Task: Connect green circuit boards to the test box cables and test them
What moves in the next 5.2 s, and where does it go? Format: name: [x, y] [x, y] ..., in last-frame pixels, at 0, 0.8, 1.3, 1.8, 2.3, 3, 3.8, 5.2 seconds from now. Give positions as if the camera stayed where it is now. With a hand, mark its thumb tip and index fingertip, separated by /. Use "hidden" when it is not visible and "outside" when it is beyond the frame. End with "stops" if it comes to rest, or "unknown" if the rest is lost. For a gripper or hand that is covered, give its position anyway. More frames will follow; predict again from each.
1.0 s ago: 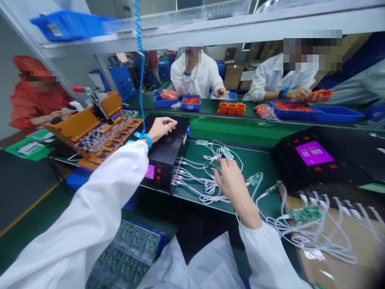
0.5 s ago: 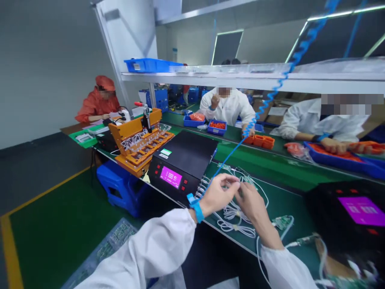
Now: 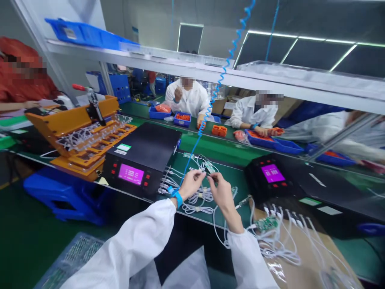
green circuit board: [208, 174] [213, 176] [228, 177] [227, 175] [219, 175] hidden hidden hidden
bunch of white test cables: [200, 195] [201, 190] [199, 189] [198, 188] [197, 185] [203, 186] [202, 191] hidden
left hand: [207, 172]/[205, 177] [213, 175]/[210, 181] [219, 179]/[217, 185] [221, 177]/[219, 184] [215, 171]/[216, 180] [199, 158]/[204, 168] [206, 160]/[205, 167] unknown
right hand: [210, 175]/[209, 176] [214, 176]/[210, 174] [228, 166]/[226, 168] [224, 161]/[223, 169] [213, 151]/[224, 163] [213, 164]/[215, 163] [213, 168]/[213, 167] [217, 156]/[218, 162]

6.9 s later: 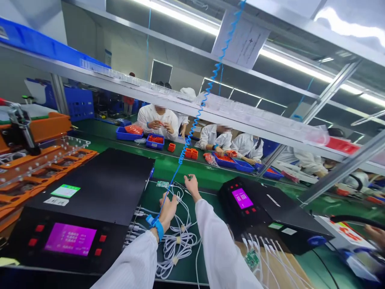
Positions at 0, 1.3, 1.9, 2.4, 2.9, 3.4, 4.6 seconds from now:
green circuit board: [163, 185] [163, 185] [163, 185] [163, 185] [163, 185] [161, 183] [179, 190]
green circuit board: hidden [186, 189] [192, 184] [200, 181] [190, 183] hidden hidden
bunch of white test cables: [177, 233] [181, 237] [180, 235] [177, 238] [177, 236] [171, 240] [181, 238]
left hand: [173, 195]/[169, 192] [185, 191]/[184, 200] [185, 191]/[187, 193] [183, 199]/[185, 208] [169, 197]/[167, 194] [168, 197]/[167, 193] [173, 189]/[175, 194]
right hand: [184, 174]/[186, 175] [187, 192]/[183, 190] [194, 177]/[194, 181] [201, 174]/[203, 180] [188, 175]/[191, 177] [162, 186]/[160, 182] [180, 192]/[174, 187]

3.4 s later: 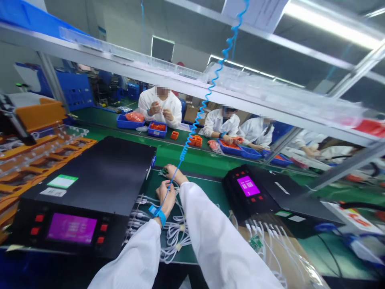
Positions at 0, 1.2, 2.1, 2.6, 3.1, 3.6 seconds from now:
green circuit board: [163, 173] [182, 180] [197, 176] [199, 176] [192, 211] [214, 240]
bunch of white test cables: [175, 227] [184, 227] [184, 225] [180, 221] [172, 229] [172, 229]
left hand: [171, 186]/[170, 183] [175, 179]/[178, 184] [192, 179]/[191, 178] [174, 177]/[174, 172] [194, 203]/[193, 216] [211, 234]/[207, 232]
right hand: [165, 176]/[163, 172] [183, 181]/[177, 176] [195, 164]/[199, 171] [201, 163]/[207, 171] [204, 186]/[196, 185] [224, 221]/[213, 210]

